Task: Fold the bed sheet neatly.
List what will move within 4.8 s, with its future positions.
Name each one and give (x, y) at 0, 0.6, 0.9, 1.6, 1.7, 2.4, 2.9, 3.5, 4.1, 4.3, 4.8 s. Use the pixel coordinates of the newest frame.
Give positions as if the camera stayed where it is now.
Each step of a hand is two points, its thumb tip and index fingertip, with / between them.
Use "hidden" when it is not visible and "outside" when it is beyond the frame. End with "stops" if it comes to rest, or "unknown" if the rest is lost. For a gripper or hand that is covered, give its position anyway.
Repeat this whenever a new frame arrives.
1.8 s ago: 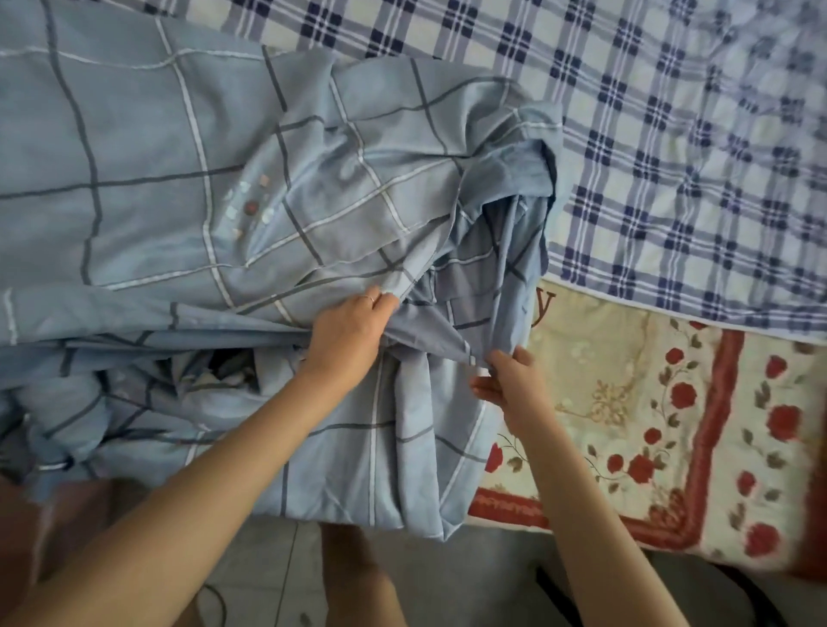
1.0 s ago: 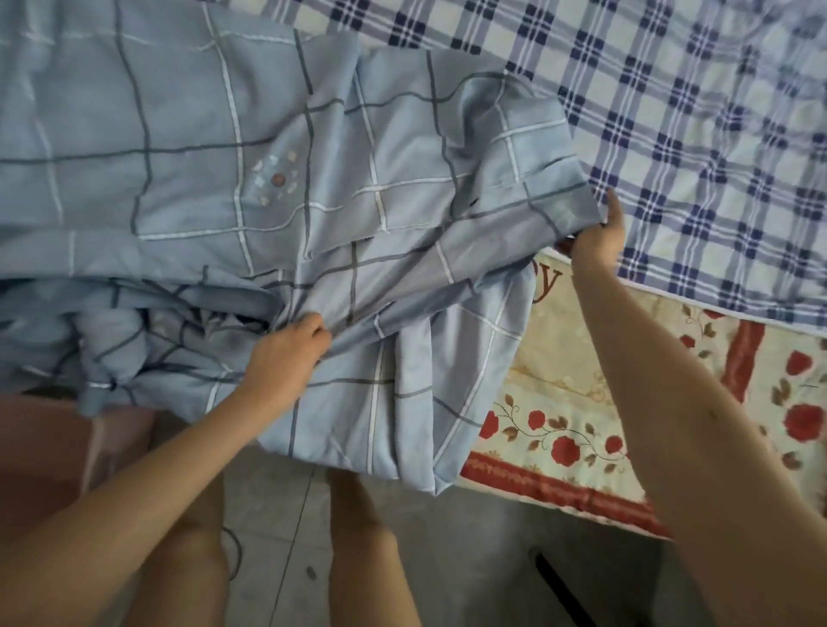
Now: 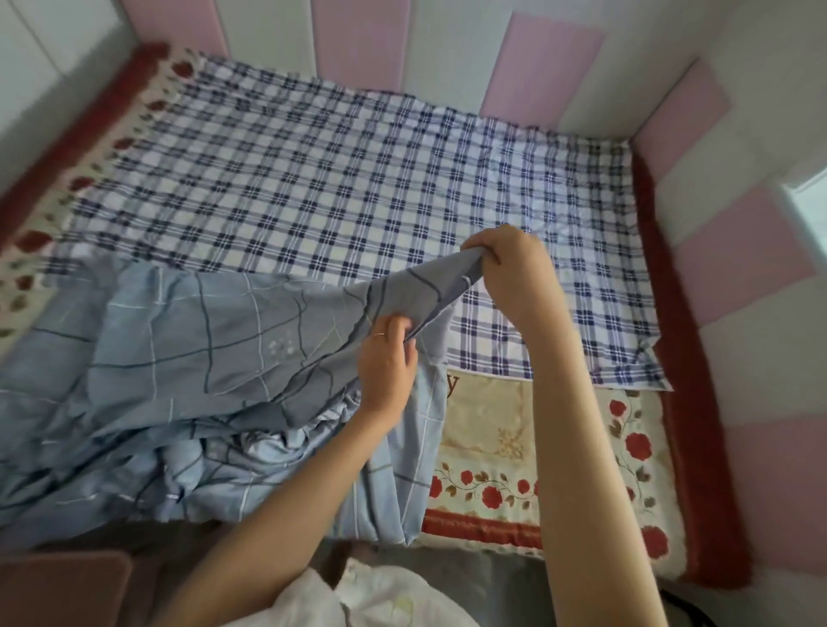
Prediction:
blue-grey grid-patterned bed sheet: (239, 381) (230, 418) (231, 437) (252, 465) (266, 469) (225, 471) (171, 483) (161, 467) (168, 448) (170, 427) (188, 441)
left hand: (407, 341)/(407, 327) (374, 357)/(384, 345) (347, 365)/(354, 353) (313, 320)/(327, 311) (319, 326)/(327, 323) (213, 346)/(226, 338) (219, 335)/(237, 317) (171, 335)/(160, 324) (147, 421)/(148, 412) (197, 470)/(205, 452) (171, 441)/(164, 436)
right hand: (496, 246)/(466, 245) (507, 297)/(483, 299) (493, 302)/(465, 306) (477, 317)/(479, 311) (478, 308)/(478, 303) (455, 282)/(452, 279) (263, 342)/(248, 325) (302, 260)/(279, 266) (406, 280)/(379, 261) (429, 331)/(395, 305) (411, 336)/(403, 330)

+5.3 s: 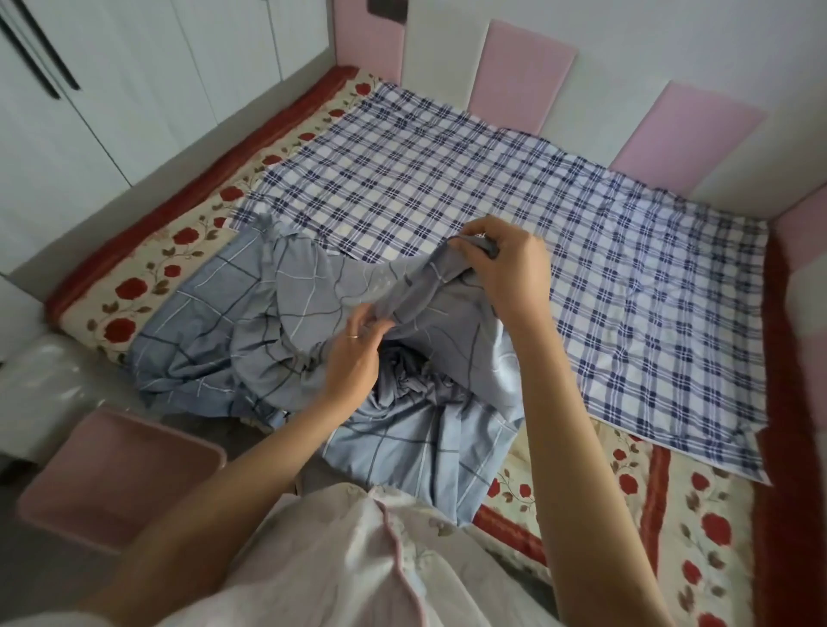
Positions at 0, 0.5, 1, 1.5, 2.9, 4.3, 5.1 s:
blue-grey grid-patterned bed sheet: (323, 356) (318, 358) (358, 355) (362, 327) (361, 327) (345, 316) (342, 332)
left hand: (371, 346)/(386, 324) (388, 305)/(379, 303) (290, 236)/(292, 235) (295, 169)/(294, 193) (359, 267)/(354, 262) (307, 265)/(306, 260) (271, 305)/(262, 314)
right hand: (458, 234)/(461, 233) (458, 234)/(461, 236) (485, 219)/(476, 220) (516, 148)/(504, 145) (453, 166)/(442, 158) (480, 103)/(474, 99) (486, 140)/(480, 138)

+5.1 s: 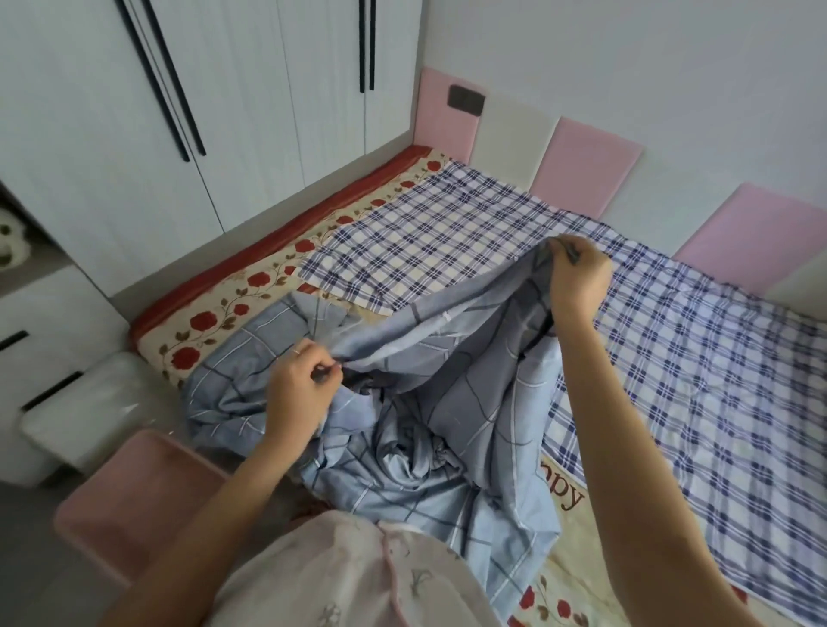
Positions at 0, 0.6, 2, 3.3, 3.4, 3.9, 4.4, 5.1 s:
blue-grey grid-patterned bed sheet: (401, 407) (397, 421) (387, 419) (343, 421) (346, 419) (432, 321) (389, 377) (423, 389)
left hand: (338, 370)/(330, 378) (341, 370)/(336, 375) (355, 324)/(347, 309) (262, 459)/(250, 431) (269, 436)/(266, 417) (428, 199)/(423, 192) (357, 304)/(367, 286) (467, 464)/(470, 446)
right hand: (563, 240)/(555, 237) (575, 262)/(566, 255) (537, 312)/(550, 319) outside (397, 574)/(397, 583) (627, 298)/(624, 293) (511, 398)/(512, 411) (505, 438)/(517, 424)

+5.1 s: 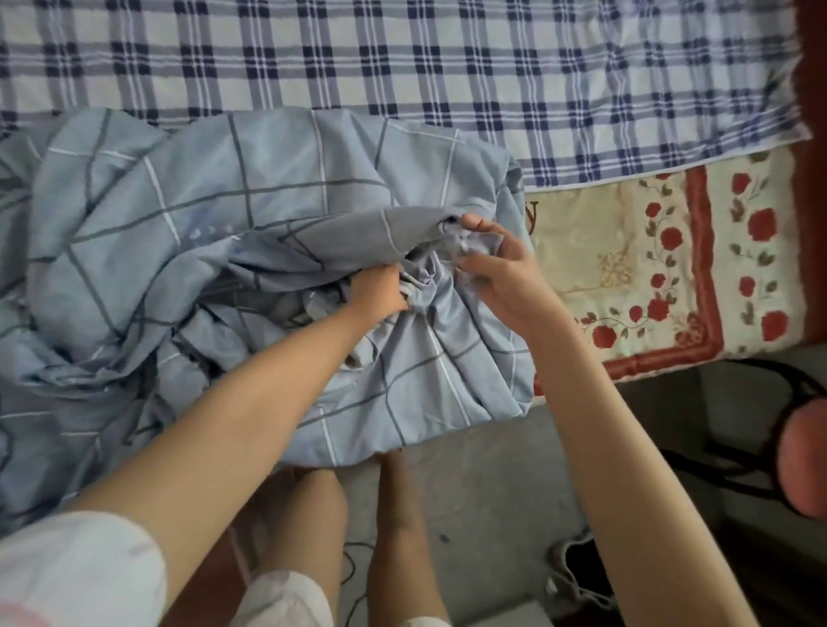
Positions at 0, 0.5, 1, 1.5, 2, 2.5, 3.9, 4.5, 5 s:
blue-grey grid-patterned bed sheet: (265, 278) (249, 314) (138, 380) outside (165, 613) outside outside hidden hidden
left hand: (408, 303)/(393, 275) (348, 375)/(343, 354) (269, 427)/(286, 386) outside outside unknown
right hand: (452, 264)/(456, 226) (498, 286)/(470, 241) (352, 439)/(358, 397) (307, 284)/(332, 337) (482, 172)/(461, 247) (505, 145)/(517, 256) outside outside/(228, 568) (502, 361)/(363, 376)

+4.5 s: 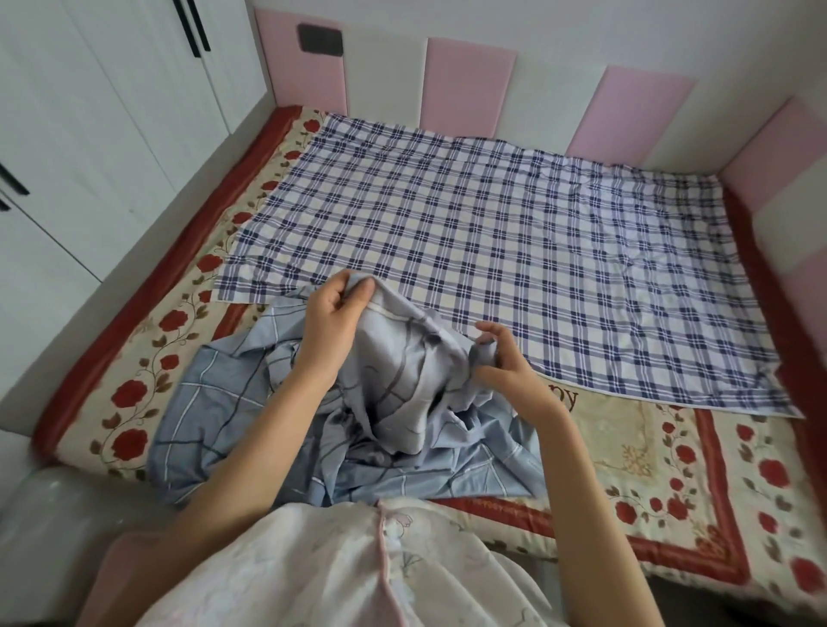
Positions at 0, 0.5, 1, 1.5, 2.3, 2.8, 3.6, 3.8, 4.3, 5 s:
blue-grey grid-patterned bed sheet: (362, 407) (373, 402) (353, 388) (358, 393) (356, 389) (353, 385) (356, 391) (357, 393) (359, 393) (366, 393)
left hand: (369, 281)/(375, 294) (466, 338)/(473, 352) (497, 341)/(493, 355) (484, 338)/(488, 328) (498, 352)/(474, 334) (501, 337)/(478, 323) (491, 352)/(495, 339) (479, 337)/(484, 321) (456, 310)/(485, 315) (503, 367)/(492, 376)
right hand: (472, 372)/(471, 336) (521, 335)/(496, 322) (520, 314)/(499, 310) (488, 306)/(487, 324) (495, 335)/(491, 344) (501, 317)/(494, 323) (598, 299)/(588, 294) (605, 286)/(598, 285) (591, 253)/(580, 249) (649, 257)/(639, 251)

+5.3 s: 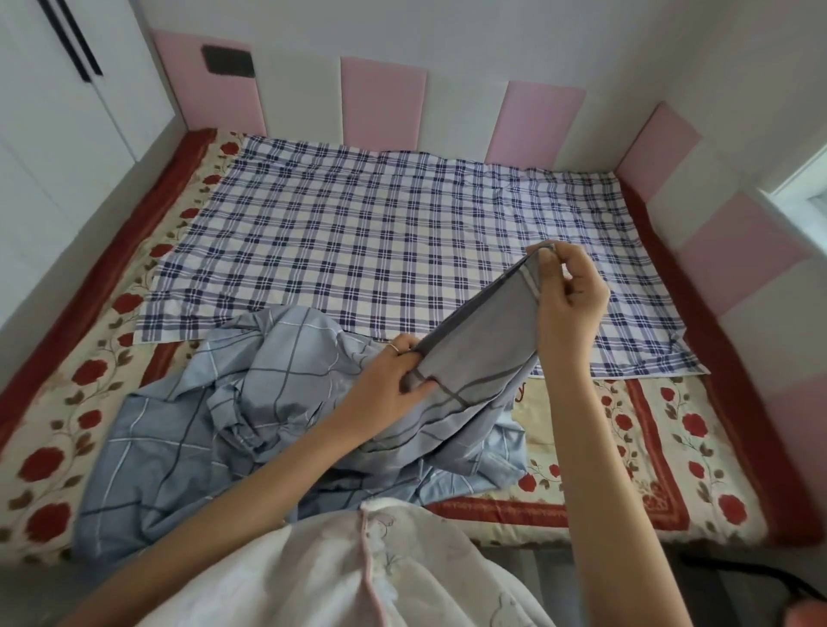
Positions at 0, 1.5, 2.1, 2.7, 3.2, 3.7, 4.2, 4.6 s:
blue-grey grid-patterned bed sheet: (310, 420) outside (298, 271) (231, 335) (179, 377) (223, 392) (123, 413) (185, 414)
left hand: (443, 382)/(428, 379) outside outside (41, 74)/(55, 70) (184, 392)/(147, 327) unknown
right hand: (546, 250)/(532, 250) outside outside (340, 354)/(344, 348) (223, 354)/(209, 356) (292, 418)/(306, 383) (304, 350)/(309, 352) (358, 309)/(363, 306)

